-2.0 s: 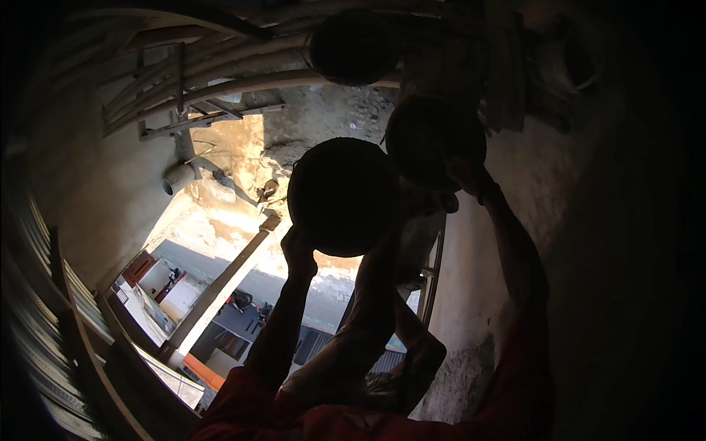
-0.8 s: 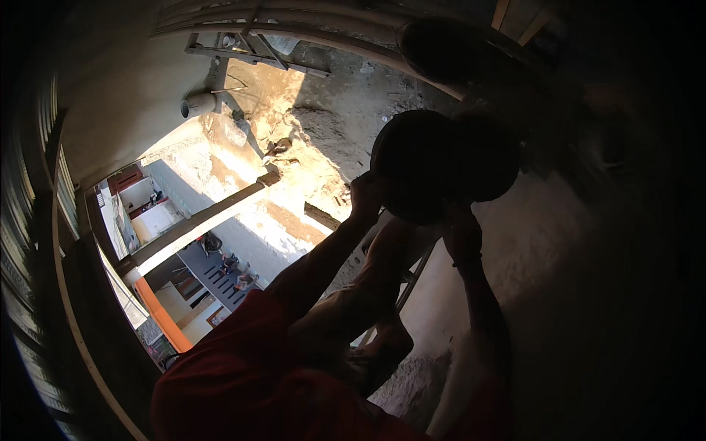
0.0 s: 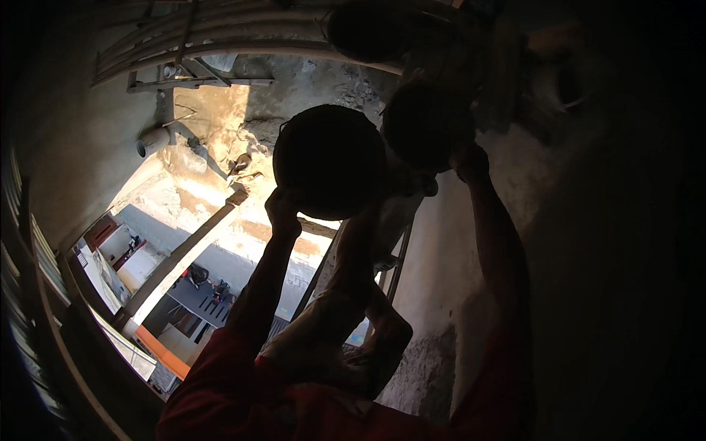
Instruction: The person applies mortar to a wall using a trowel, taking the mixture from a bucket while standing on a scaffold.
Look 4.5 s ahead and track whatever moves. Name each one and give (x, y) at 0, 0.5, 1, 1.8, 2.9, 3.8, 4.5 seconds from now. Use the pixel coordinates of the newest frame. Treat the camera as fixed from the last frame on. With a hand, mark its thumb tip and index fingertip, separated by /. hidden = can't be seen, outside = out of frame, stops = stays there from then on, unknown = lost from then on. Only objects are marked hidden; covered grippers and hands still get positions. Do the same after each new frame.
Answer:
black mortar bucket: (329, 162) (310, 165) (331, 166) (340, 160) (403, 168) (474, 273) (397, 315)
wooden-handled trowel: (450, 141) (428, 150) (431, 152) (428, 150) (425, 201) (455, 307) (381, 329)
left hand: (299, 195)/(300, 193) (280, 203)/(283, 196) (297, 197)/(300, 197) (304, 186)/(304, 189) (355, 189)/(355, 192) (450, 254)/(448, 247) (401, 305)/(402, 295)
right hand: (456, 151)/(460, 158) (432, 176)/(435, 174) (424, 166)/(427, 171) (422, 160)/(422, 156) (428, 223)/(430, 202) (439, 323)/(456, 312) (365, 334)/(367, 333)

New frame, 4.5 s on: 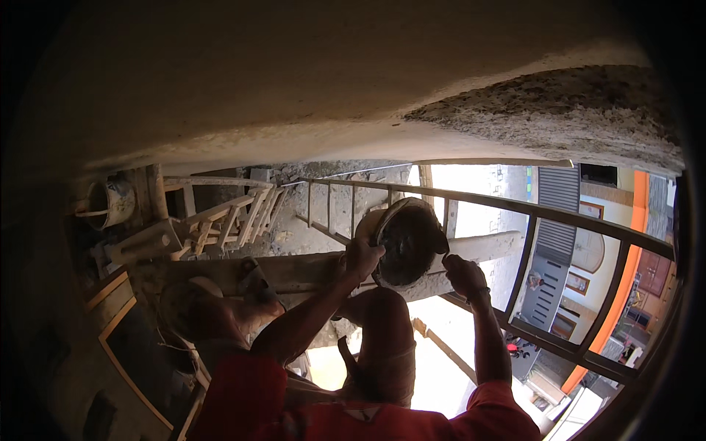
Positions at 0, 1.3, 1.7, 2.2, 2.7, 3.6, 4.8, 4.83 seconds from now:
black mortar bucket: (405, 243) (433, 271) (434, 274) (432, 276) stops
wooden-handled trowel: (440, 245) (436, 282) (449, 278) (432, 290) (450, 284) (455, 289) (437, 281) (431, 280)
left hand: (382, 249)/(373, 248) (415, 260)/(415, 256) (423, 264)/(425, 258) (417, 271)/(422, 263) (415, 271)/(416, 266) stops
right hand: (450, 270)/(449, 265) (429, 292)/(432, 290) (441, 289)/(445, 287) (426, 299)/(429, 302) (448, 295)/(447, 299) (457, 299)/(456, 301) (436, 293)/(437, 292) (433, 296)/(433, 294)

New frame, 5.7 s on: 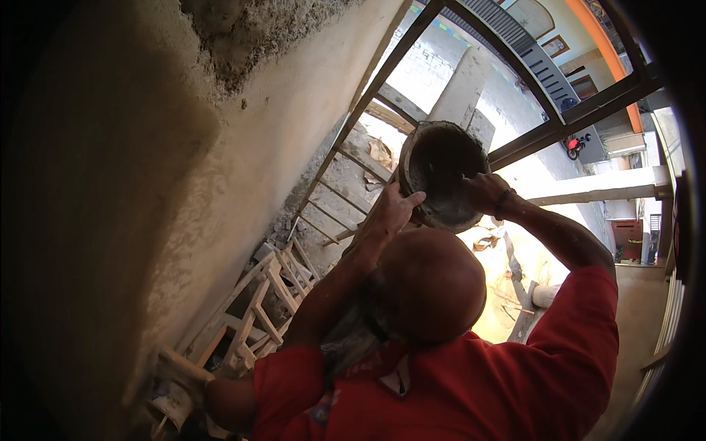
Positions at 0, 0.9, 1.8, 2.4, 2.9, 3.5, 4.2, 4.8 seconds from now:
black mortar bucket: (445, 176) (445, 183) (449, 162) (443, 173) (444, 186) (428, 149) hidden hidden
wooden-handled trowel: (457, 184) (458, 203) (458, 192) (458, 185) (460, 192) (458, 129) hidden hidden
left hand: (423, 194)/(418, 188) (425, 203)/(421, 195) (422, 161)/(415, 149) (415, 179)/(412, 170) (417, 202)/(416, 202) (397, 169)/(391, 154) unknown
right hand: (475, 191)/(476, 189) (481, 215)/(481, 215) (474, 187)/(475, 184) (466, 205)/(470, 207) (472, 207)/(475, 208) (475, 150)/(470, 144) unknown

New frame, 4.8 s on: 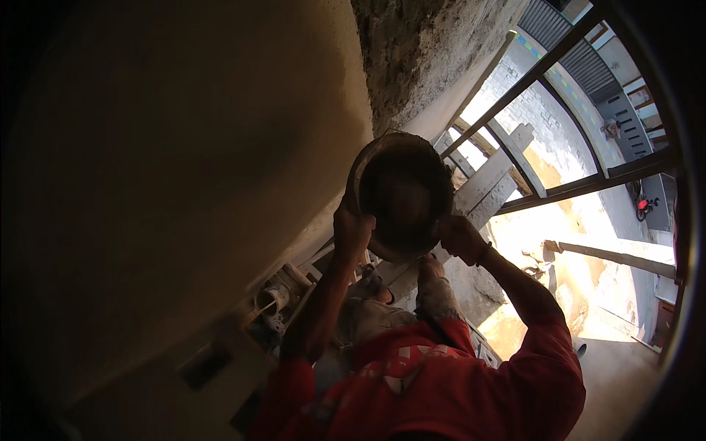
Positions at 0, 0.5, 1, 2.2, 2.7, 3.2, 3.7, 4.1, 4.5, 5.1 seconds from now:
black mortar bucket: (399, 196) (392, 190) (380, 206) (404, 221) (428, 223) (407, 220) (381, 207) (362, 236) (342, 246) (390, 229)
wooden-handled trowel: (413, 207) (422, 194) (626, 129) (473, 208) (431, 249) (419, 239) (501, 164) hidden hidden (439, 197)
left hand: (369, 225)/(360, 189) (367, 220)/(359, 196) (354, 235)/(341, 213) (371, 245)/(362, 210) (391, 239)/(387, 201) (376, 245)/(360, 205) (352, 239)/(334, 209) (333, 264)/(321, 243) (324, 271)/(312, 253) (358, 251)/(348, 212)
right hand: (436, 231)/(437, 238) (448, 235)/(434, 224) (608, 155)/(600, 126) (500, 242)/(492, 235) (444, 260)/(447, 268) (450, 263)/(442, 272) (512, 218)/(496, 197) unknown

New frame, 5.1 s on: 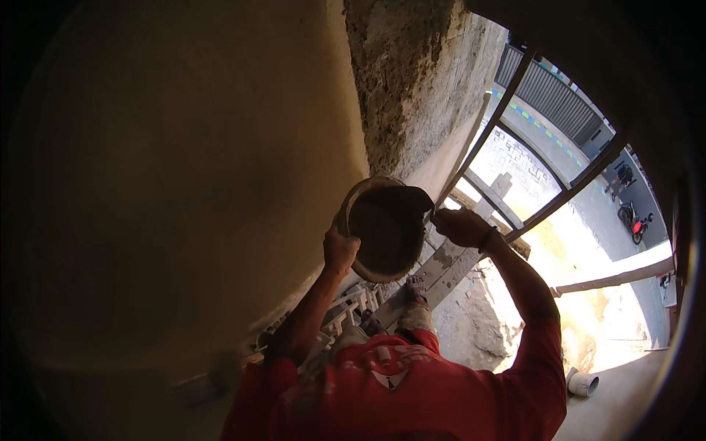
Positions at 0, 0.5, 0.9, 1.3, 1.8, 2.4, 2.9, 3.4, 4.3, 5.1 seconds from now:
black mortar bucket: (382, 229) (396, 237) (387, 231) (383, 224) (378, 220) (364, 238) (355, 244) (368, 237) (392, 224) (380, 202)
wooden-handled trowel: (415, 205) (401, 256) (398, 241) (396, 232) (439, 171) (580, 147) (456, 10) (414, 157) (396, 243) (447, 160)
left hand: (358, 246)/(351, 219) (367, 244)/(367, 214) (360, 248)/(353, 220) (356, 240)/(342, 211) (352, 236)/(345, 217) (340, 256)/(323, 241) (332, 270)/(316, 254) (348, 254)/(335, 237) (364, 234)/(362, 208) (357, 219)/(345, 197)
right hand: (439, 230)/(439, 227) (415, 264)/(416, 272) (421, 259)/(418, 272) (417, 252)/(412, 262) (448, 199)/(436, 197) (562, 143)/(557, 134) (442, 22)/(457, 21) (430, 189)/(424, 184) (418, 249)/(417, 258) (458, 188)/(447, 184)

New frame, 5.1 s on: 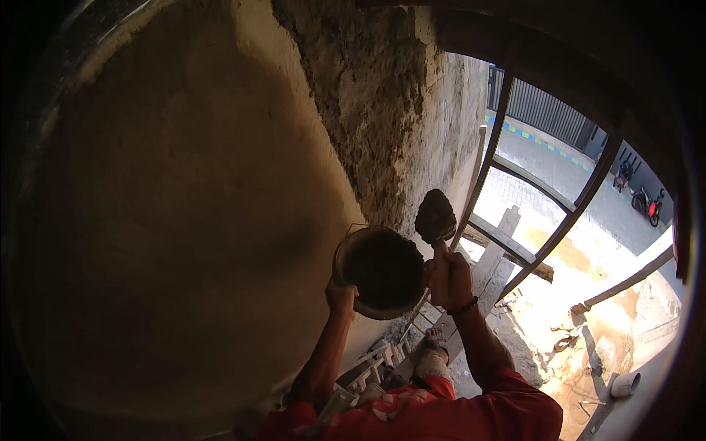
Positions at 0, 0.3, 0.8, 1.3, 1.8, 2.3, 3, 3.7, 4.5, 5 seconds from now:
black mortar bucket: (379, 272) (376, 287) (354, 312) (365, 318) (366, 324) (367, 327) (364, 330) (367, 296) (358, 307) (351, 319)
wooden-handled trowel: (436, 226) (530, 178) (357, 83) (427, 125) (402, 117) (483, 107) (404, 113) (394, 293) (367, 314) (473, 145)
left hand: (358, 292)/(346, 271) (353, 308)/(339, 291) (337, 332)/(324, 320) (348, 339)/(334, 329) (352, 346)/(337, 337) (349, 348)/(336, 337) (350, 352)/(335, 338) (340, 314)/(336, 290) (335, 329)/(325, 305) (329, 342)/(311, 320)
right hand: (449, 252)/(438, 249) (517, 191)/(511, 188) (346, 123)/(358, 106) (417, 137)/(413, 141) (392, 132)/(388, 137) (472, 125)/(466, 116) (395, 151)/(391, 152) (401, 297)/(402, 296) (399, 323)/(393, 331) (473, 171)/(459, 160)

